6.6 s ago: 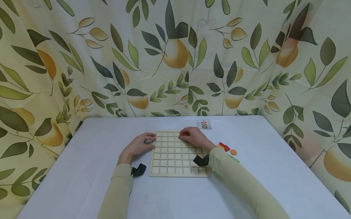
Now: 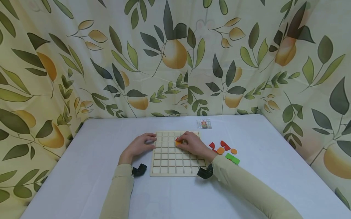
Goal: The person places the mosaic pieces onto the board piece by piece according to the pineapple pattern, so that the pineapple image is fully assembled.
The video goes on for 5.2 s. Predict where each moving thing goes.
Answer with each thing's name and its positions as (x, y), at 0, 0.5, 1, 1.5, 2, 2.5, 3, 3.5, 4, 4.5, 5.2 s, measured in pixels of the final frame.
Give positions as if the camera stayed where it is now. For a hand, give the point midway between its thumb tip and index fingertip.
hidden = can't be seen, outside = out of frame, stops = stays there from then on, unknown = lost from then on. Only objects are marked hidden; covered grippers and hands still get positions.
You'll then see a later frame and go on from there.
right hand: (183, 144) (183, 144) (183, 144) (199, 137) (216, 142) (215, 143) (214, 143) (213, 142) (214, 143) (214, 143) (214, 140)

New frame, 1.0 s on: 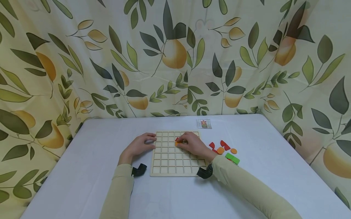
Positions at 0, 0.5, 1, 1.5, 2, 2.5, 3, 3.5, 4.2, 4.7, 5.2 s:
red quarter-circle tile: (212, 145) (212, 145) (212, 145) (210, 142) (208, 141) (208, 141) (208, 141) (209, 141) (207, 140) (207, 140) (206, 138)
right hand: (183, 143) (199, 137) (215, 142) (214, 143) (214, 143) (213, 141) (214, 143) (214, 142) (214, 139) (213, 142) (210, 139)

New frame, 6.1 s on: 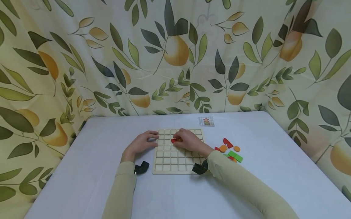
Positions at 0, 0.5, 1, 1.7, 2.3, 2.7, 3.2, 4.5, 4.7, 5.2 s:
right hand: (179, 142) (179, 142) (179, 142) (179, 141) (189, 134) (209, 132) (232, 138) (228, 134) (230, 136) (226, 139)

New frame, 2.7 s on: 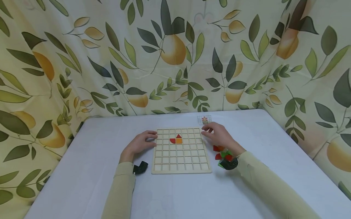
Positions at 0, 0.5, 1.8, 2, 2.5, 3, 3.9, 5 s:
red quarter-circle tile: (224, 139) (224, 139) (222, 137) (222, 137) (220, 137) (219, 136) (195, 138) (185, 140)
right hand: (208, 131) (230, 136) (227, 133) (228, 135) (224, 137) (224, 138) (200, 139) (191, 141)

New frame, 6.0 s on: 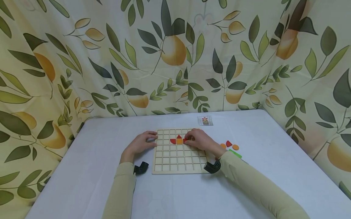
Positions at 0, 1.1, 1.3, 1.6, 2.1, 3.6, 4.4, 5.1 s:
orange circle tile: (235, 147) (235, 147) (235, 147) (235, 147) (235, 147) (231, 142) (197, 143) (180, 146)
right hand: (191, 141) (190, 141) (191, 141) (199, 137) (230, 138) (236, 142) (202, 144) (185, 147)

